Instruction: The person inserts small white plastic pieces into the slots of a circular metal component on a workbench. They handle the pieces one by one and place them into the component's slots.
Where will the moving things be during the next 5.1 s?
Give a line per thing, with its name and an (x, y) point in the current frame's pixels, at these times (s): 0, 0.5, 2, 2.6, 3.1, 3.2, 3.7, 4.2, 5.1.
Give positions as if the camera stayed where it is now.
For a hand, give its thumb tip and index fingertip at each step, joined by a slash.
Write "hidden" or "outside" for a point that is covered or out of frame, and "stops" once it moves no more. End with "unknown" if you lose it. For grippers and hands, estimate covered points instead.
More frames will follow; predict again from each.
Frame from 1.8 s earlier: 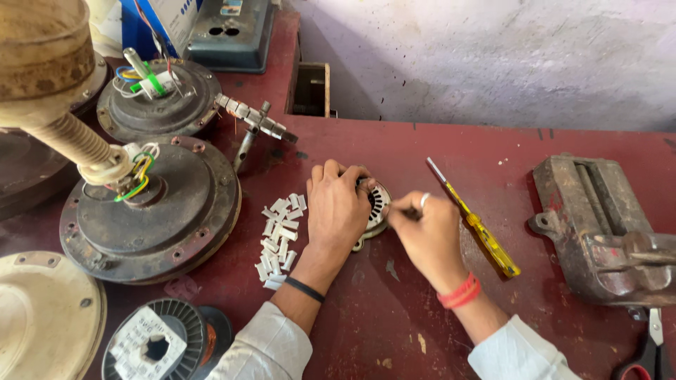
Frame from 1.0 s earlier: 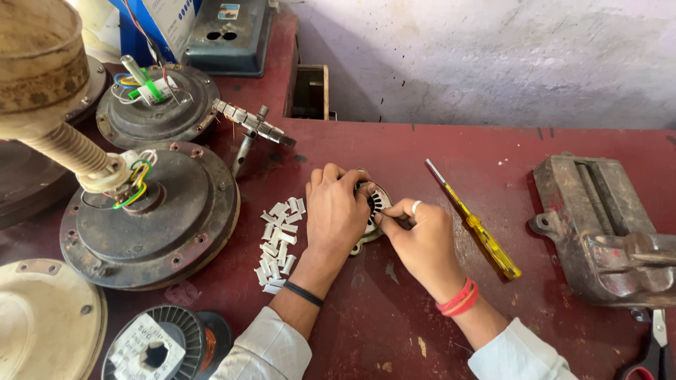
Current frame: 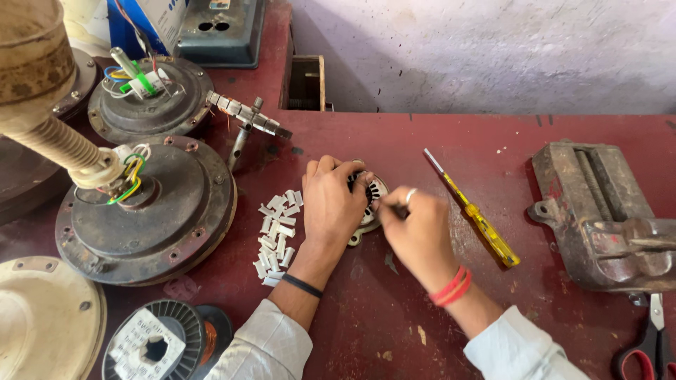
circular slotted metal stator: (362, 199) (360, 196) (376, 197) (376, 196) (376, 195) (377, 197) (377, 191) stops
small dark flat tool: (396, 211) (413, 203) (420, 199) (415, 205) (416, 200) (407, 218) (414, 209) (411, 215) (423, 197)
left hand: (366, 175)/(361, 167) (357, 184)/(354, 155) (384, 239)/(376, 159) (386, 234)/(375, 157) (385, 235)/(376, 158) (386, 235)/(376, 157) (388, 228)/(375, 158) stops
right hand: (380, 202)/(380, 202) (393, 192)/(395, 192) (400, 201)/(403, 205) (397, 200)/(399, 203) (396, 201)/(402, 205) (390, 203)/(397, 206) (396, 203)/(401, 204) (396, 202)/(401, 204) (404, 194)/(405, 198)

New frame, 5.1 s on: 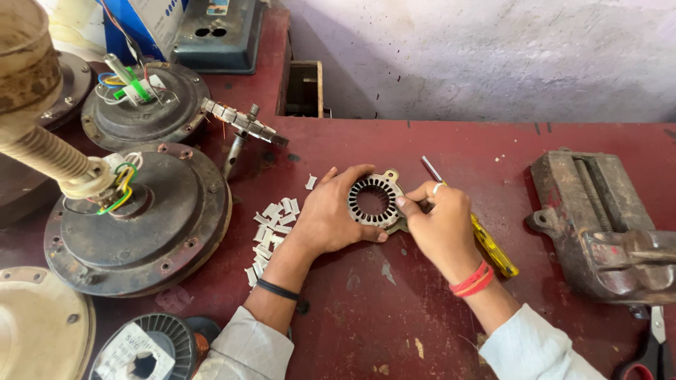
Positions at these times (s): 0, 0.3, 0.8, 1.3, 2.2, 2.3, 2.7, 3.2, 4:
small dark flat tool: (419, 206) (413, 214) (407, 218) (405, 226) (411, 214) (416, 210) (407, 222) (403, 228) (402, 221)
right hand: (400, 203)/(401, 207) (398, 206)/(397, 210) (393, 215)/(396, 219) (390, 212)/(389, 212) (397, 208)/(396, 209) (396, 208)/(396, 212) (392, 212)/(396, 217) (391, 215)/(393, 218) (397, 217)/(392, 217)

